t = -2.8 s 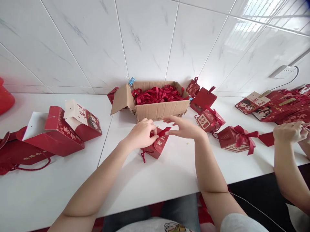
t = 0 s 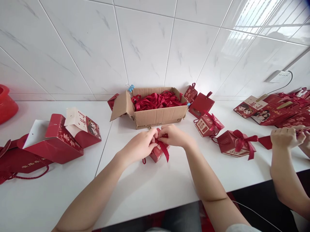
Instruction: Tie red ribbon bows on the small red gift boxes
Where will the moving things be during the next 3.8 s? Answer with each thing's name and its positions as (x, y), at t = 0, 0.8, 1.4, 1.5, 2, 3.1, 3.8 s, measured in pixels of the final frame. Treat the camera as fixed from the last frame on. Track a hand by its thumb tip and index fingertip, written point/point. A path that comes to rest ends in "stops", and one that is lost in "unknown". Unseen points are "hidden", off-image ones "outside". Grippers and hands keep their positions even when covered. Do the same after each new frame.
left hand: (156, 143)/(156, 142) (151, 136)/(148, 140) (155, 132)/(151, 135) (154, 132)/(151, 135) (154, 132)/(150, 135) (154, 131)/(150, 134) (151, 127)/(144, 124)
right hand: (162, 139)/(160, 143) (164, 141)/(158, 141) (166, 142)/(159, 146) (166, 142)/(159, 147) (166, 142)/(159, 141) (166, 143)/(165, 149) (177, 149)/(177, 142)

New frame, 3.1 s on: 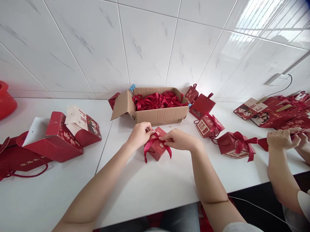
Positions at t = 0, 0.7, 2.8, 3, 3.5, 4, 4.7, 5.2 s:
small red hexagonal gift box with ribbon bow: (157, 145) (158, 145) (205, 130) (205, 131) (210, 129) stops
red and cream gift box with cartoon couple: (85, 127) (85, 127) (85, 127) (89, 126) (108, 129) (121, 143) (148, 140) (148, 137)
red gift box with gold lettering and white interior: (55, 139) (55, 139) (55, 139) (72, 143) (91, 145) (98, 161) (121, 128) (121, 128)
tan handle strap: (150, 134) (150, 134) (150, 134) (150, 134) (150, 134) (148, 133) (172, 143) (165, 161)
left hand: (155, 131)/(151, 134) (152, 127)/(145, 124) (85, 122)/(64, 115) (83, 119)/(73, 115) (98, 124)/(95, 116) (110, 139)/(110, 136) (151, 135)/(154, 130) (153, 139)/(162, 140)
right hand: (167, 143)/(166, 149) (178, 149)/(178, 142) (201, 125)/(199, 123) (198, 122)/(198, 120) (174, 123)/(172, 123) (151, 130)/(151, 127) (165, 132)/(164, 134) (160, 141)/(157, 146)

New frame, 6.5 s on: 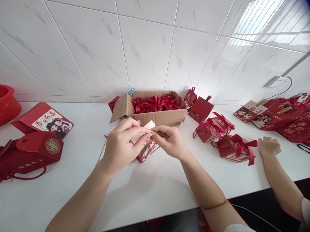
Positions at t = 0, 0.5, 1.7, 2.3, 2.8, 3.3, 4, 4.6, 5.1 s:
red and cream gift box with cartoon couple: (146, 143) (147, 143) (153, 147) (157, 147) (156, 147) (156, 147) stops
tan handle strap: (159, 139) (159, 140) (156, 130) (159, 126) (160, 126) (160, 128) (161, 125) (188, 139) (177, 138)
left hand: (147, 133)/(150, 133) (148, 135)/(148, 136) (146, 136)/(151, 125) (157, 142)/(154, 142) (151, 139)/(155, 137) (151, 141)/(155, 139) (152, 138)/(155, 140) (154, 136)/(159, 131) (154, 136)/(159, 132)
right hand: (152, 134)/(148, 140) (152, 138)/(148, 145) (162, 126)/(160, 130) (160, 126)/(159, 128) (160, 126)/(158, 129) (159, 126)/(157, 128) (161, 123)/(159, 126) (176, 132)/(175, 135) (168, 138)/(167, 140)

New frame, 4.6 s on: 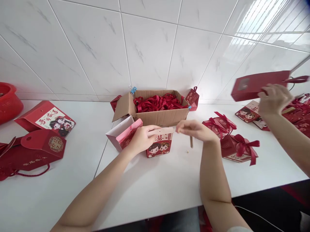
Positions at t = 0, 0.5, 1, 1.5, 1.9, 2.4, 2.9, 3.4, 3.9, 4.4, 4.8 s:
red and cream gift box with cartoon couple: (159, 143) (159, 144) (160, 143) (159, 142) (160, 143) (161, 144) (160, 144) (160, 138) (165, 136) (165, 138) (166, 152)
tan handle strap: (191, 139) (179, 137) (165, 126) (165, 119) (166, 120) (167, 119) (166, 124) (179, 145) (183, 157) (181, 156) (174, 147)
left hand: (156, 135)/(162, 130) (156, 135)/(161, 131) (157, 134)/(161, 129) (157, 133)/(157, 128) (163, 138)/(161, 135) (160, 134)/(161, 135) (161, 133)/(160, 135) (159, 152)/(167, 154) (167, 162)/(173, 164) (167, 160)/(173, 162) (161, 147)/(169, 147)
right hand: (179, 131)/(178, 134) (170, 137)/(169, 139) (160, 127)/(157, 128) (167, 119)/(163, 118) (168, 118)/(165, 118) (168, 119)/(165, 120) (166, 123)/(165, 127) (173, 144)/(168, 148) (179, 154)/(175, 162) (177, 154)/(174, 161) (172, 151)/(171, 156)

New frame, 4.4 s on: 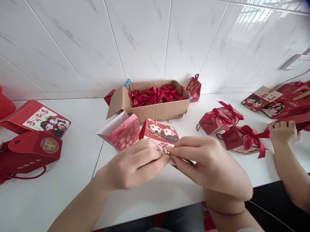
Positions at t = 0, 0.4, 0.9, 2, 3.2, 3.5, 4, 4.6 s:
red and cream gift box with cartoon couple: (160, 137) (161, 153) (154, 152) (155, 148) (155, 145) stops
tan handle strap: (179, 157) (171, 147) (164, 133) (163, 131) (158, 127) (157, 127) (159, 128) (162, 128)
left hand: (162, 161)/(169, 165) (156, 146)/(165, 147) (156, 136)/(156, 134) (156, 133)/(155, 136) (155, 129)/(156, 129) stops
right hand: (173, 155)/(171, 162) (168, 152)/(168, 156) (159, 136)/(168, 142) (161, 130)/(163, 137) (159, 129)/(160, 134) (159, 127)/(162, 134) (158, 126)/(165, 134) (157, 132)/(160, 134)

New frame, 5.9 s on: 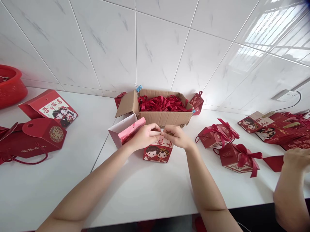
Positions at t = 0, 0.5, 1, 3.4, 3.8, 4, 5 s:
red and cream gift box with cartoon couple: (158, 149) (158, 150) (160, 149) (198, 110) stops
red gift box with gold lettering and white interior: (126, 131) (126, 131) (126, 131) (130, 132) (137, 133) (154, 135) (162, 139)
tan handle strap: (165, 133) (168, 134) (167, 133) (205, 104) stops
left hand: (164, 137)/(161, 135) (164, 137)/(162, 134) (167, 140)/(165, 137) (120, 132)/(110, 132) (138, 134)/(129, 134) (155, 143)/(154, 135) unknown
right hand: (162, 133)/(168, 138) (163, 135)/(168, 140) (170, 131)/(172, 132) (193, 124)/(195, 127) (172, 134)/(173, 135) (167, 141)/(166, 127) (176, 138)/(167, 128)

